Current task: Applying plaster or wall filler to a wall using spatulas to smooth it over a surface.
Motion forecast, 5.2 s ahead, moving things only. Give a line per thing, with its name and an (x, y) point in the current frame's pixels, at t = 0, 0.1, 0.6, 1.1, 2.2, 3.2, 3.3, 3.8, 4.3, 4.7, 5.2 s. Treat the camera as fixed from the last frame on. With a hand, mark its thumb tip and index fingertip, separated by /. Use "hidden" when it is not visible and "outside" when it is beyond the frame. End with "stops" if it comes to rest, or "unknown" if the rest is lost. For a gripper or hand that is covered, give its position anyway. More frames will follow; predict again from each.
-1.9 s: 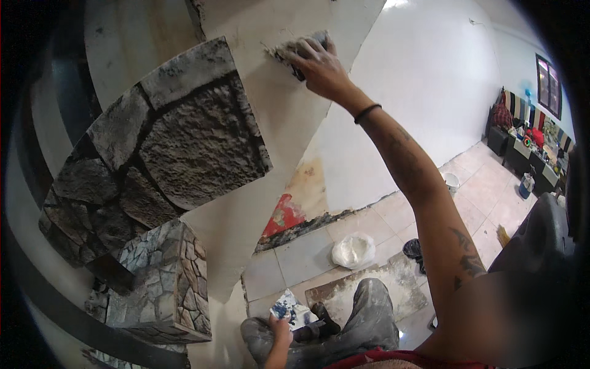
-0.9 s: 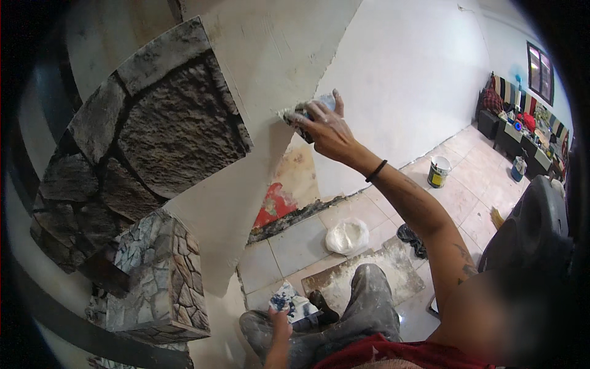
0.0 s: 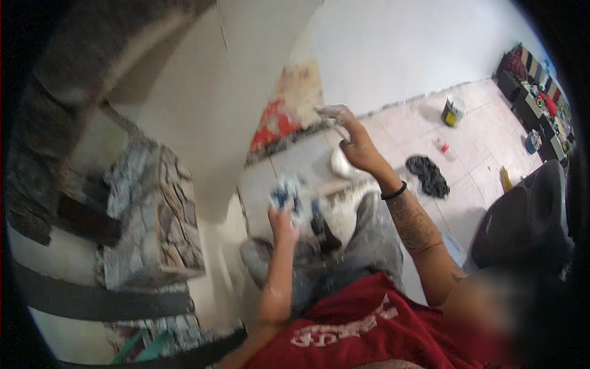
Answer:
dark metal plastering spatula: (328, 118) (332, 151) (323, 182) (348, 104) outside (245, 59) (250, 66) outside (325, 142) (313, 196) (311, 225)
blue spatula covered in white plaster: (289, 196) (282, 177) (279, 180) (270, 202) (284, 235) (291, 234) (291, 234) (287, 242) (277, 201) (274, 195) (270, 198)
left hand: (289, 203)/(280, 194) (285, 188)/(276, 177) (280, 184)/(273, 175) (268, 199)/(260, 191) (282, 238)/(273, 229) (287, 240)/(278, 229) (285, 240)/(277, 230) (284, 245)/(277, 236) (272, 212)/(263, 198) (273, 198)/(262, 185) (267, 199)/(255, 193)
right hand: (335, 141)/(315, 113) (343, 171)/(328, 136) (341, 194)/(322, 180) (364, 120)/(345, 99) outside (254, 73)/(238, 49) (262, 76)/(243, 53) outside (328, 162)/(320, 132) (340, 208)/(314, 198) (329, 229)/(305, 218)

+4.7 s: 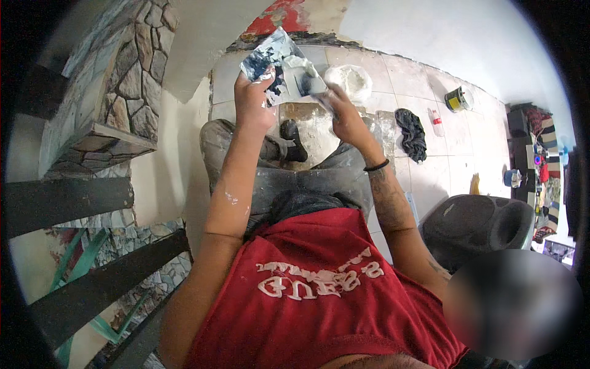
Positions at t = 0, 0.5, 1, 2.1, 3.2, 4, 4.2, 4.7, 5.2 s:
dark metal plastering spatula: (318, 90) (299, 122) hidden hidden (338, 65) (343, 90) (453, 35) hidden outside
blue spatula covered in white plaster: (279, 69) (266, 75) (273, 123) (264, 128) (268, 67) (279, 74) (292, 118) (279, 130) (284, 120)
left hand: (277, 71)/(268, 54) (263, 74)/(250, 65) (265, 124)/(261, 110) (255, 130)/(248, 117) (269, 78)/(257, 61) (276, 87)/(274, 69) (274, 125)/(271, 110) (270, 137)/(271, 123) (275, 126)/(275, 113)
right hand: (341, 116)/(319, 93) (317, 134)/(294, 113) unknown

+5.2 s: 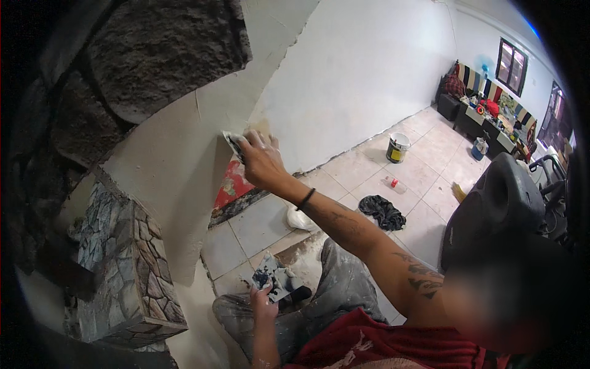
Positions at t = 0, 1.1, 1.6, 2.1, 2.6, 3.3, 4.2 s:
dark metal plastering spatula: (238, 146) (289, 240) (287, 264) (354, 49) (320, 6) (269, 56) (270, 45)
blue spatula covered in white plaster: (274, 279) (261, 254) (247, 250) (276, 286) (271, 293) (270, 293) (275, 290)
left hand: (269, 287)/(264, 276) (259, 254)/(256, 246) (240, 243)/(232, 239) (268, 288)/(270, 288) (267, 296)/(263, 293) (263, 295)/(264, 295) (269, 292)/(268, 288)
right hand: (252, 155)/(239, 132) (312, 241)/(287, 229) (306, 268)/(286, 262) (354, 53)/(350, 46) (328, 11)/(318, 5) (271, 72)/(270, 50) (278, 65)/(274, 41)

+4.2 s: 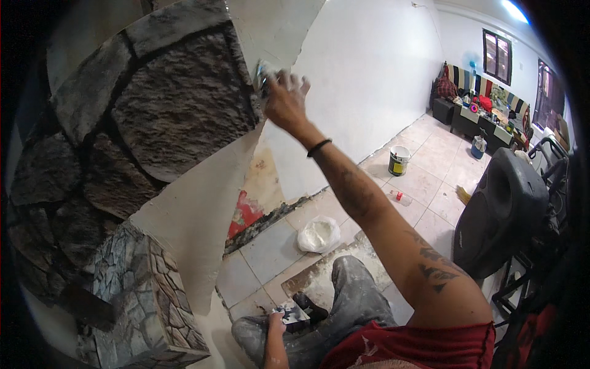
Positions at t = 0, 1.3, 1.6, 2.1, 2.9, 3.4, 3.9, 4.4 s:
dark metal plastering spatula: (264, 78) (219, 214) (224, 142) (219, 118) (232, 178) (226, 155) (299, 268) (305, 275)
blue spatula covered in white plaster: (290, 313) (283, 318) (289, 313) (289, 312) (288, 317) (289, 313) (277, 313) (273, 314)
left hand: (284, 315)/(284, 311) (281, 316)/(280, 314) (277, 319)/(276, 317) (282, 313)/(281, 310) (278, 316)/(276, 313) (283, 314)/(281, 311) (273, 315)/(271, 309) (275, 313)/(274, 307)
right hand: (273, 97)/(267, 74) (236, 217)/(221, 198) (226, 153)/(199, 139) (227, 133)/(206, 116) (240, 188)/(220, 169) (242, 168)/(220, 152) (304, 271)/(298, 260) (319, 276)/(314, 270)

